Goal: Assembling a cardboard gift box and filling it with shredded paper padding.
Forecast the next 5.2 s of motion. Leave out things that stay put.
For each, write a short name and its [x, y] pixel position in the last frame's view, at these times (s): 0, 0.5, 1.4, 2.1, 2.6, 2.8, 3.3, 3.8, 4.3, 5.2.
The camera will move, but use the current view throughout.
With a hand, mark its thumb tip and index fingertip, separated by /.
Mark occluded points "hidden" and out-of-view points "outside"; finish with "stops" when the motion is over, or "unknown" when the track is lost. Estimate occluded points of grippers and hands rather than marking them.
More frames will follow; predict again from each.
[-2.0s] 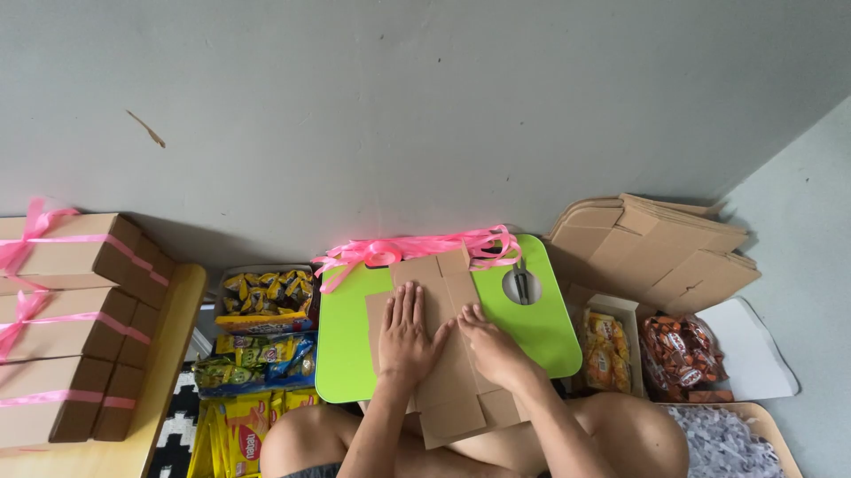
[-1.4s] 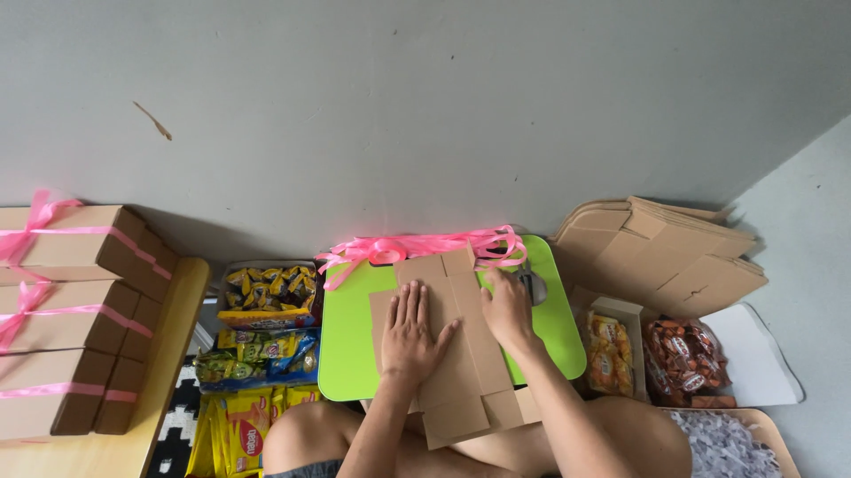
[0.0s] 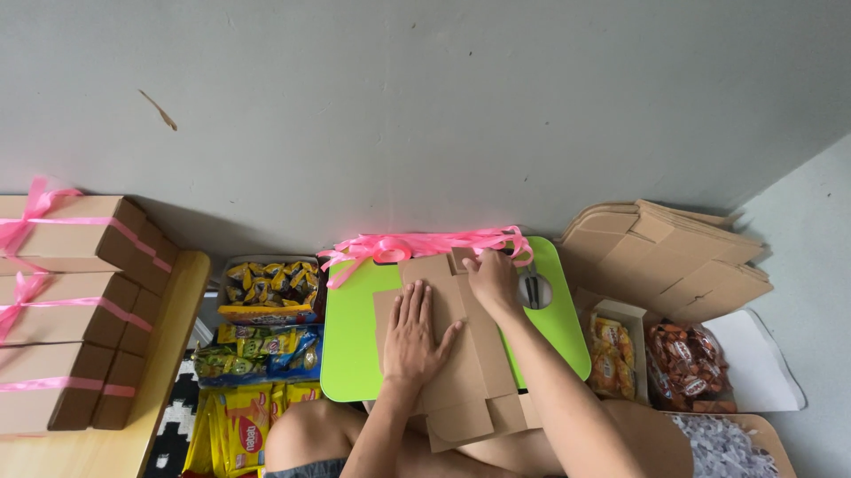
brown cardboard gift box: [452, 345] [453, 341] [449, 336] [446, 327] stops
right hand: [465, 264]/[476, 269] [472, 261]/[479, 260] [468, 272]/[468, 260] [537, 396]/[536, 401] [487, 397]/[511, 432] [520, 335]/[530, 355] [479, 288]/[461, 260] [477, 286]/[459, 259] [510, 389]/[515, 408] [477, 281]/[472, 256]

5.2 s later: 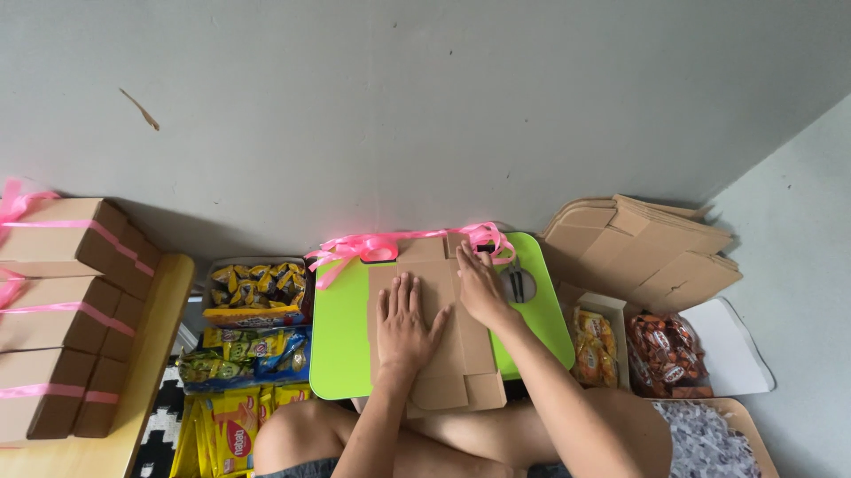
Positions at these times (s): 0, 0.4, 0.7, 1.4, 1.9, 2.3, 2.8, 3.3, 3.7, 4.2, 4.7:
brown cardboard gift box: [435, 323] [435, 324] [437, 323] [438, 322] [476, 326] [481, 343] [444, 330] stops
left hand: [451, 308]/[418, 283] [450, 306]/[416, 281] [415, 296]/[395, 278] [394, 288]/[400, 283] [436, 276]/[414, 254] [429, 282]/[410, 259] [381, 296]/[365, 297] [377, 308]/[371, 301] [384, 361]/[377, 326] [370, 367]/[375, 320] [374, 334]/[379, 319]
right hand: [464, 275]/[460, 251] [462, 278]/[454, 255] [471, 305]/[481, 286] [498, 377]/[475, 336] [555, 349]/[548, 338] [565, 335]/[574, 297] [506, 313]/[520, 291] [522, 312]/[518, 308] [540, 399]/[511, 320] [514, 351]/[515, 328] [507, 332]/[514, 327]

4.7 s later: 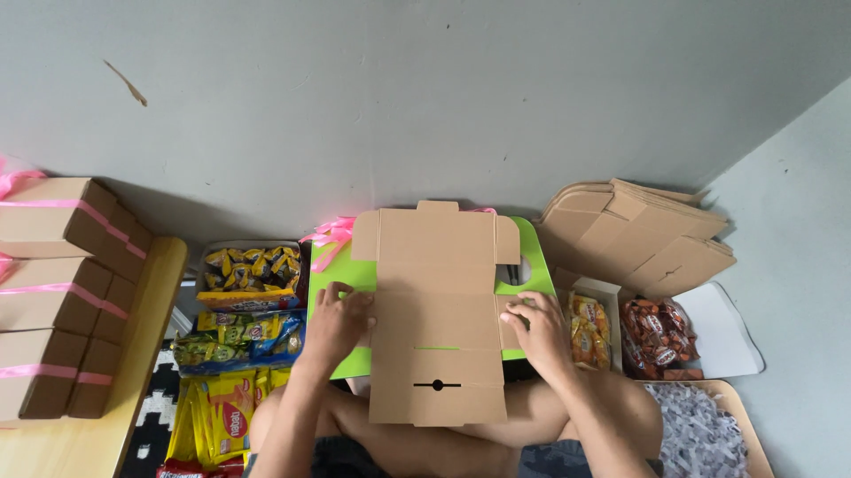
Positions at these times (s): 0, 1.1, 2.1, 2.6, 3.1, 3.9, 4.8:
left hand: [368, 318]/[374, 304] [395, 313]/[393, 308] [398, 312]/[397, 299] [398, 313]/[398, 298] [404, 326]/[398, 297] stops
right hand: [502, 316]/[509, 311] [497, 293]/[520, 297] [494, 305]/[491, 299] [466, 316]/[467, 293] [469, 320]/[465, 294] [473, 313]/[464, 290] [446, 325]/[464, 289]

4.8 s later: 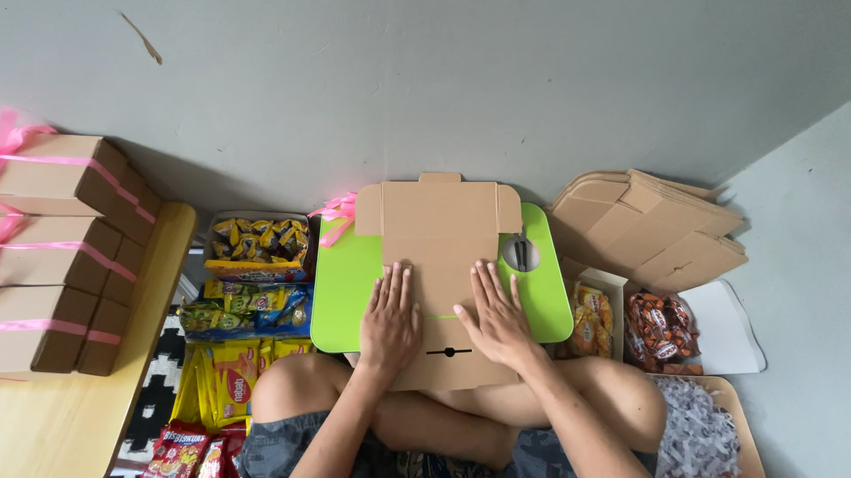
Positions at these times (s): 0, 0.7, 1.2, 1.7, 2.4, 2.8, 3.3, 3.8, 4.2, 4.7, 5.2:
brown cardboard gift box: [443, 285] [443, 286] [444, 285] [446, 286] [445, 286] [444, 285] [447, 287] [443, 290] [428, 287] [431, 303] [436, 309]
left hand: [416, 307]/[408, 271] [417, 305]/[408, 274] [412, 301]/[407, 276] [411, 301]/[408, 275] [415, 298]/[411, 276] [416, 303]/[412, 290] [392, 255]/[365, 245] [380, 282]/[381, 293] [380, 342]/[387, 338] [432, 331]/[442, 325] [467, 343]/[455, 280]
right hand: [454, 306]/[473, 272] [457, 304]/[477, 272] [475, 295]/[477, 270] [483, 297]/[477, 271] [478, 293]/[478, 269] [479, 297]/[476, 283] [525, 346]/[521, 360] [519, 367]/[535, 344] [518, 283]/[531, 263] [527, 277]/[533, 260] [549, 279]/[517, 277]

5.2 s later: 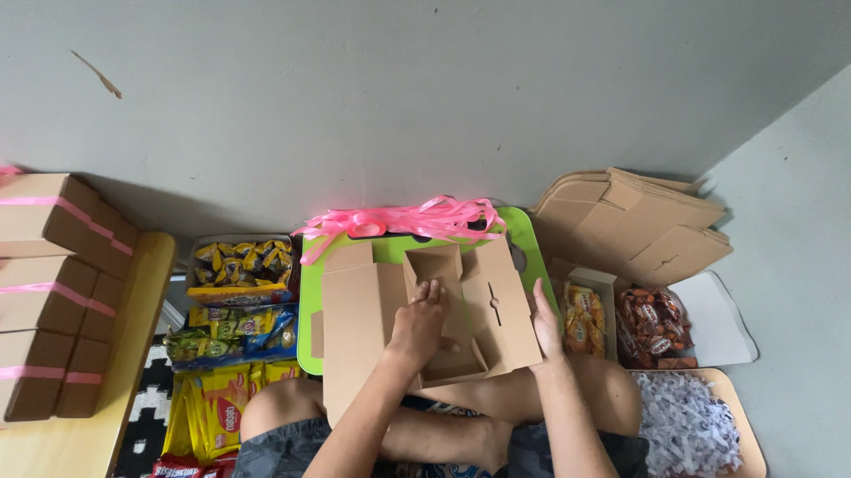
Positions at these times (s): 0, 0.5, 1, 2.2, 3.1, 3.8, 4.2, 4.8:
brown cardboard gift box: [425, 321] [414, 321] [414, 329] [442, 335] [442, 340] [452, 347] stops
left hand: [458, 354]/[443, 291] [464, 353]/[444, 289] [458, 334]/[442, 284] [403, 276]/[382, 256] [390, 272]/[386, 265] [402, 310]/[395, 273] [399, 293]/[393, 279] [427, 282]/[425, 282]
right hand: [537, 283]/[505, 283] [450, 305]/[462, 275] [459, 355]/[486, 285] [503, 240]/[490, 238] [505, 256]/[493, 249] [496, 278]/[503, 265] [486, 285]/[494, 264] [448, 288]/[466, 279]

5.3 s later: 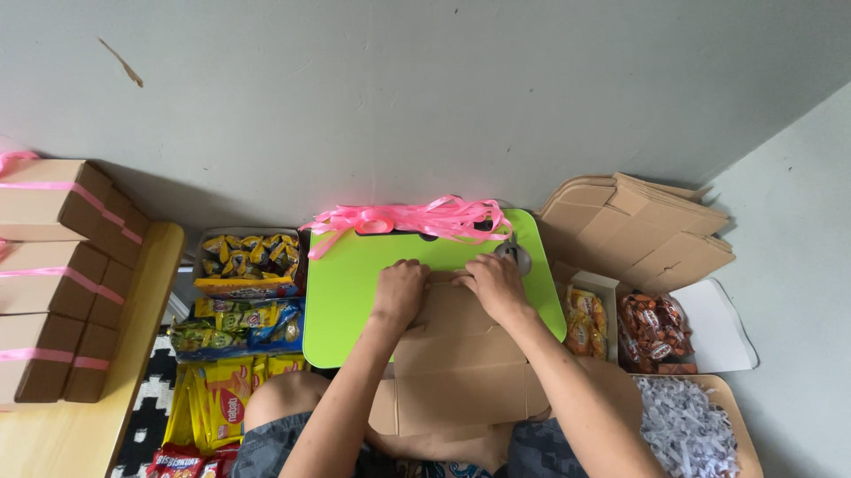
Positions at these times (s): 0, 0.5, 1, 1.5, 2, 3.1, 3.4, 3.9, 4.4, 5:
brown cardboard gift box: [456, 344] [454, 344] [452, 346] [450, 352] [449, 353] [450, 351] [450, 352] [451, 351] [453, 325] [461, 317]
left hand: [421, 281]/[423, 282] [410, 289]/[416, 277] [416, 278]/[418, 277] [397, 283]/[399, 284] [397, 286]/[399, 286] [453, 287]/[454, 288] [456, 289]/[456, 289] [461, 290]/[462, 292] [414, 252]/[408, 260] [384, 298]/[372, 267]
right hand: [457, 282]/[471, 280] [476, 279]/[484, 274] [470, 262]/[477, 267] [478, 275]/[483, 279] [476, 278]/[480, 284] [480, 274]/[484, 277] [487, 278]/[490, 274] [488, 280]/[489, 275] [550, 298]/[551, 289] [530, 308]/[516, 291]

